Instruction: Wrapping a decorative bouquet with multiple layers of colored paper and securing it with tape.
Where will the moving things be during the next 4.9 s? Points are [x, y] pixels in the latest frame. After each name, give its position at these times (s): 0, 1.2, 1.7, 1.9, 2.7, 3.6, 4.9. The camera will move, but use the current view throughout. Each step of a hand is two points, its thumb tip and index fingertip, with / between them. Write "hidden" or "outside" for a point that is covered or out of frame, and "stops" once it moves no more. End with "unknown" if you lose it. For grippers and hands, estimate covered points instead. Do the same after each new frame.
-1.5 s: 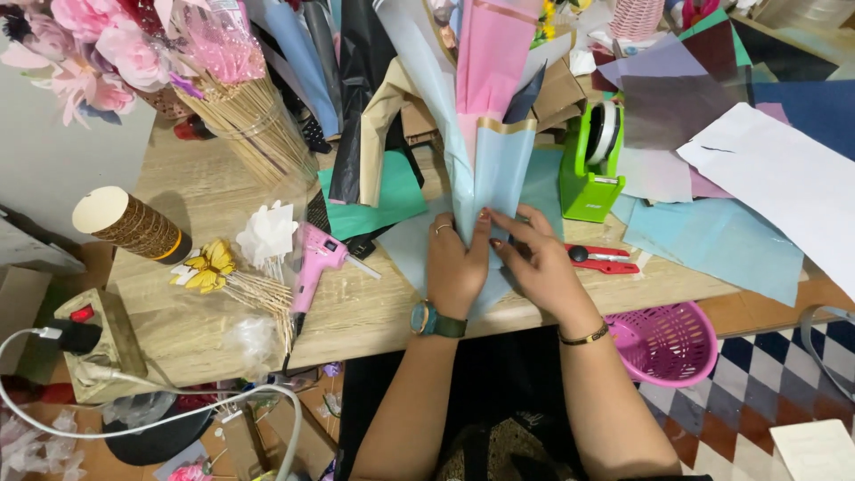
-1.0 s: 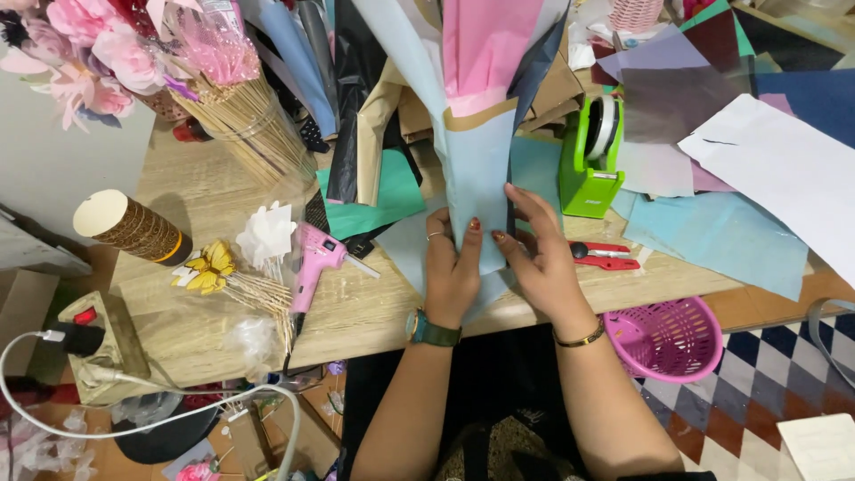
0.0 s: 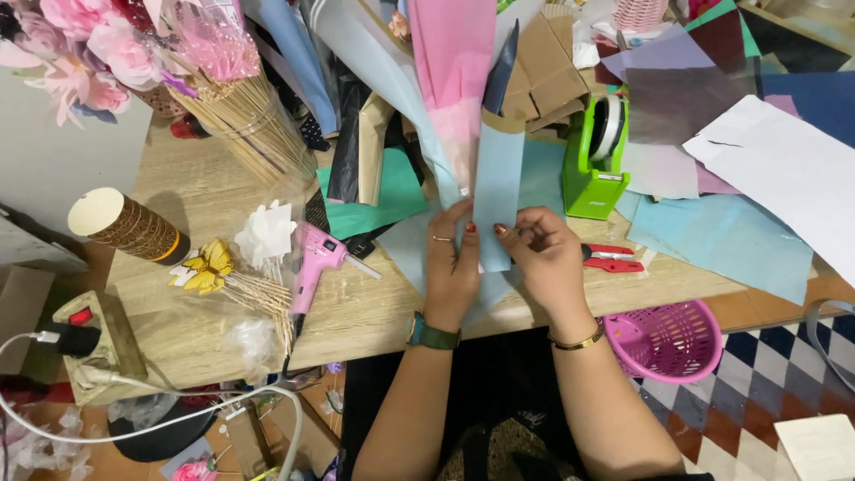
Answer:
paper-wrapped bouquet: [448, 87] [473, 86] [469, 85] [469, 88] [473, 85] [478, 83] [524, 89]
light blue gold-edged paper: [498, 190] [479, 187] [467, 186] [456, 189] [468, 181] [480, 192] [501, 203]
left hand: [470, 227]/[467, 202] [466, 214]/[452, 217] [460, 208]/[448, 216] [457, 214]/[430, 215] [486, 189]/[449, 199] [506, 199]/[474, 197] [524, 234]/[489, 204]
right hand: [497, 232]/[508, 225] [477, 226]/[479, 212] [475, 223]/[485, 205] [471, 221]/[485, 202] [489, 221]/[496, 209] [488, 252]/[493, 186] [517, 141]/[559, 151]

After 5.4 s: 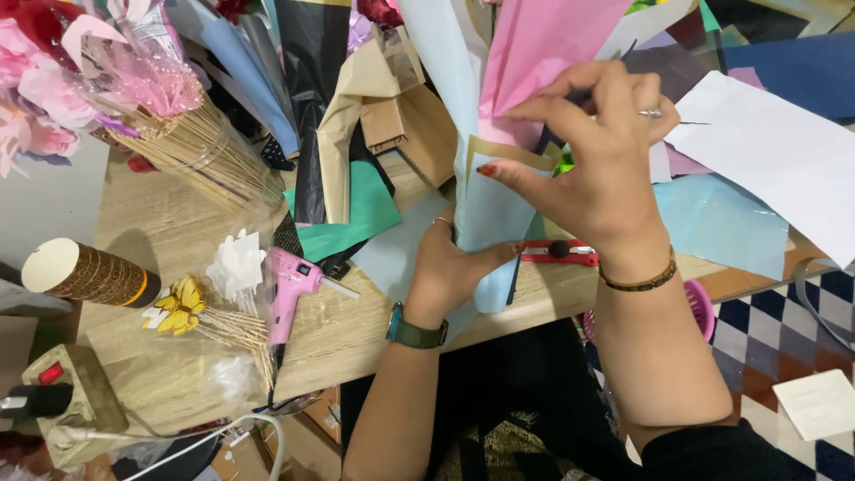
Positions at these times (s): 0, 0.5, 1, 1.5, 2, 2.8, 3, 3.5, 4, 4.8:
paper-wrapped bouquet: [514, 80] [522, 74] [557, 23] [550, 29] [539, 35] [546, 35] [546, 39] [559, 43] [571, 44] [524, 37]
light blue gold-edged paper: [497, 216] [493, 220] [541, 137] [538, 137] [527, 136] [536, 142] [534, 142] [542, 143] [544, 147] [513, 137]
left hand: [517, 246]/[483, 211] [525, 245]/[488, 208] [573, 173]/[512, 148] [575, 166]/[516, 149] [558, 164]/[506, 147] [560, 170]/[513, 144] [558, 172]/[513, 148] [569, 170]/[516, 144] [555, 181]/[534, 152] [548, 167]/[514, 150]
right hand: [487, 161]/[514, 115] [497, 131]/[521, 166] [591, 145]/[595, 159] [586, 170]/[585, 175] [583, 193]/[582, 197] [574, 185]/[585, 114] [558, 188]/[570, 119] [558, 190]/[581, 110] [557, 185]/[651, 65] [590, 152]/[595, 163]

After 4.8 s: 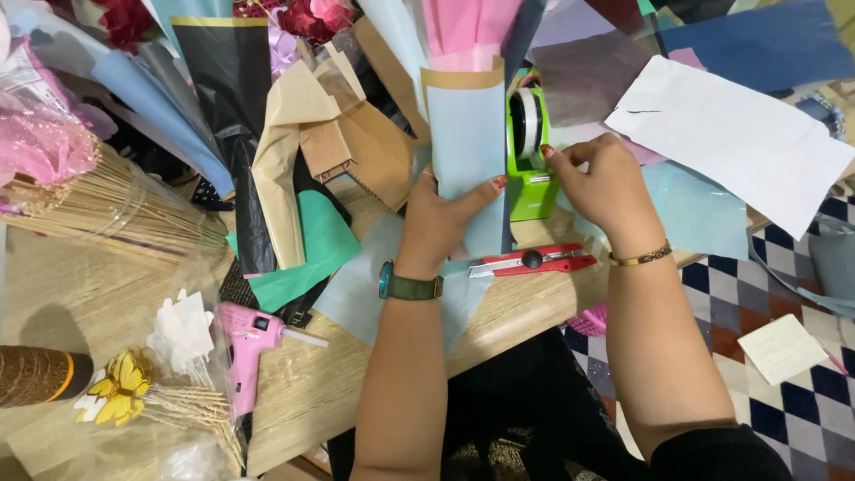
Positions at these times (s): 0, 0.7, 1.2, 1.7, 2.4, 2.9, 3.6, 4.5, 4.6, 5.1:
paper-wrapped bouquet: [465, 47] [457, 46] [509, 59] [555, 66] [526, 101] [523, 100] [468, 66] [332, 101] [318, 108] [351, 93]
light blue gold-edged paper: [468, 154] [466, 153] [503, 149] [493, 164] [465, 226] [458, 214] [466, 157] [316, 169] [325, 188] hidden
left hand: [510, 184]/[470, 166] [505, 181]/[459, 177] [508, 211]/[481, 182] [494, 229]/[456, 150] [457, 243]/[429, 180] [461, 243]/[429, 174] [469, 233]/[412, 163] [396, 192]/[346, 145] [383, 187]/[338, 144] [398, 181]/[370, 153]
right hand: [547, 156]/[554, 165] [550, 201]/[550, 212] [506, 208]/[484, 175] [487, 179]/[480, 124] [449, 217]/[443, 213] [433, 222]/[416, 157] [500, 199]/[515, 157] [410, 211]/[411, 153] [410, 210]/[420, 139] [394, 220]/[426, 128]

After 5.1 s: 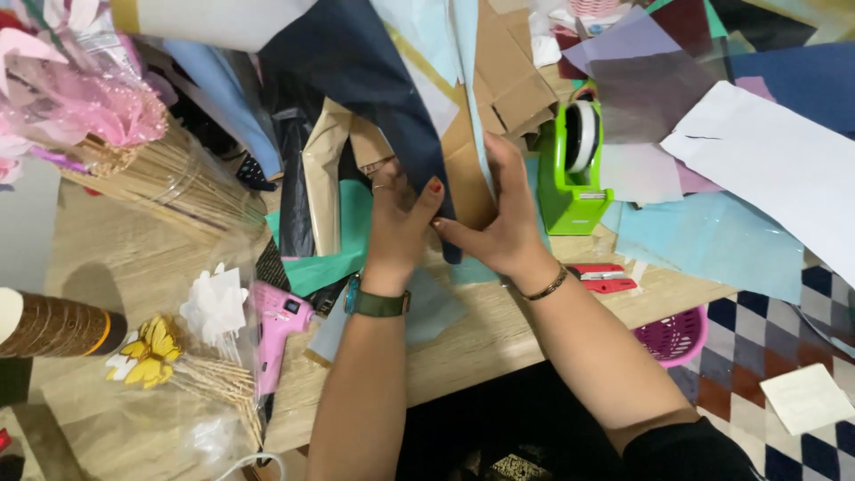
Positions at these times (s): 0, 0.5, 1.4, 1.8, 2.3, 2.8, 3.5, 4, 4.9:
paper-wrapped bouquet: [414, 87] [429, 71] [609, 83] [614, 119] stops
blue gingham paper with white back: [772, 160] [772, 160] [797, 173] outside [520, 105] [436, 96] [321, 118] [324, 119] [322, 133]
left hand: [444, 180]/[417, 148] [448, 188]/[440, 139] [569, 136]/[527, 102] [533, 147]/[559, 143] [468, 177]/[461, 119] [419, 114]/[394, 115] [378, 159]/[366, 144] [394, 171]/[379, 145] [412, 185]/[386, 152]
right hand: [435, 218]/[482, 129] [477, 205]/[493, 141] [712, 180]/[710, 163] [763, 150]/[767, 172] [513, 259]/[475, 182] [478, 177]/[472, 141] [409, 209]/[406, 168] [423, 197]/[408, 157] [425, 177]/[417, 147]

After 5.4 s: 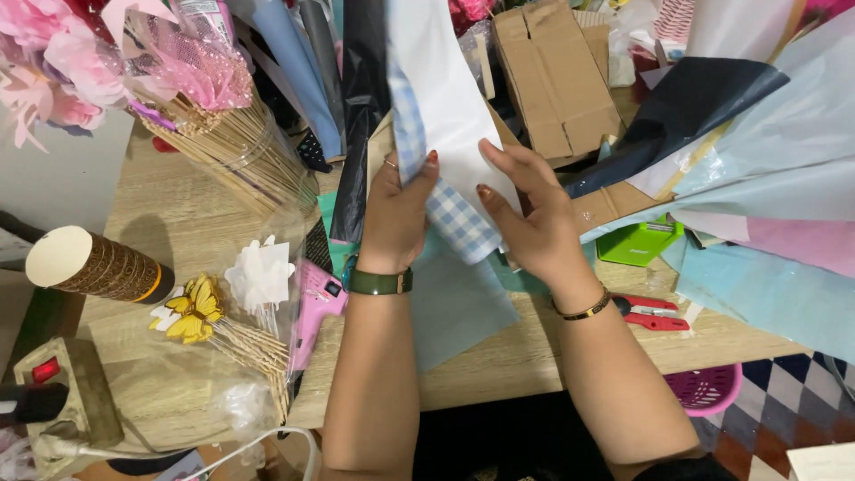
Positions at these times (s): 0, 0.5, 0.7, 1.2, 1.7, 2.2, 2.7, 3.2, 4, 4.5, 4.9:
blue gingham paper with white back: [444, 120] [452, 131] [428, 112] [416, 119] [427, 130] [411, 127] [382, 126] [363, 122] [387, 121] [390, 104] [481, 117]
left hand: [432, 149]/[437, 141] [453, 157]/[430, 119] [454, 163]/[445, 146] [444, 139]/[441, 147] [462, 153]/[449, 144] [457, 148]/[427, 131] [423, 141]/[388, 119] [416, 142]/[372, 117] [431, 148]/[387, 122] [437, 148]/[409, 134] [438, 157]/[434, 166]
right hand: [481, 192]/[486, 146] [484, 197]/[481, 157] [471, 212]/[460, 170] [482, 220]/[449, 185] [472, 225]/[468, 189] [467, 234]/[462, 221] [498, 216]/[469, 197] [469, 234]/[475, 194] [467, 230]/[480, 182] [449, 218]/[445, 197] [436, 221]/[454, 198]

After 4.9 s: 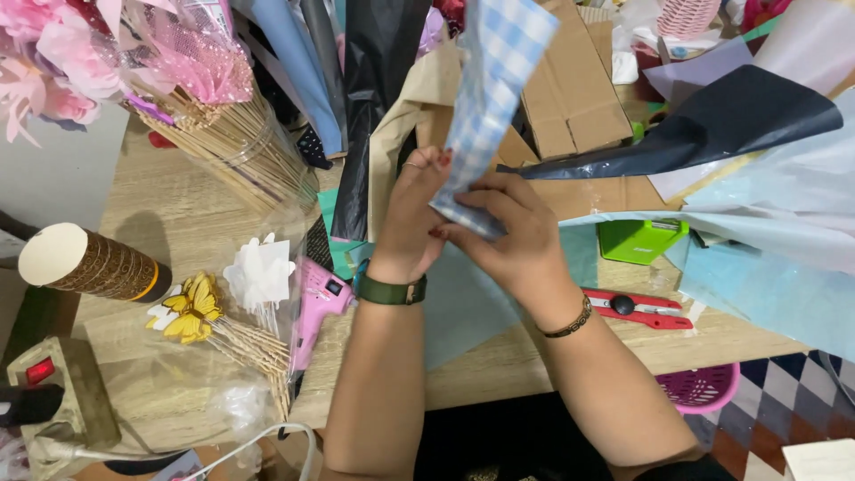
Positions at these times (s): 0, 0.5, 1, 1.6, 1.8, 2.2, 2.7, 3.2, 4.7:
paper-wrapped bouquet: [721, 174] [721, 174] [721, 174] [721, 174] [721, 174] [721, 174] [756, 164] [756, 124] [503, 40]
blue gingham paper with white back: [488, 114] [534, 97] [517, 129] [548, 120] [548, 131] [577, 127] [520, 145] [778, 195] [615, 60]
left hand: [444, 154]/[439, 164] [494, 174]/[451, 138] [512, 182]/[473, 156] [516, 199]/[480, 169] [523, 208]/[507, 183] [475, 142]/[537, 126] [556, 197]/[535, 201] [578, 212]/[548, 216] [544, 217]/[518, 156]
right hand: [441, 220]/[460, 196] [507, 203]/[510, 162] [526, 182]/[518, 185] [547, 180]/[546, 175] [515, 195]/[533, 187] [559, 160]/[560, 164] [513, 209]/[521, 200] [761, 214]/[775, 188] [567, 107]/[605, 86]

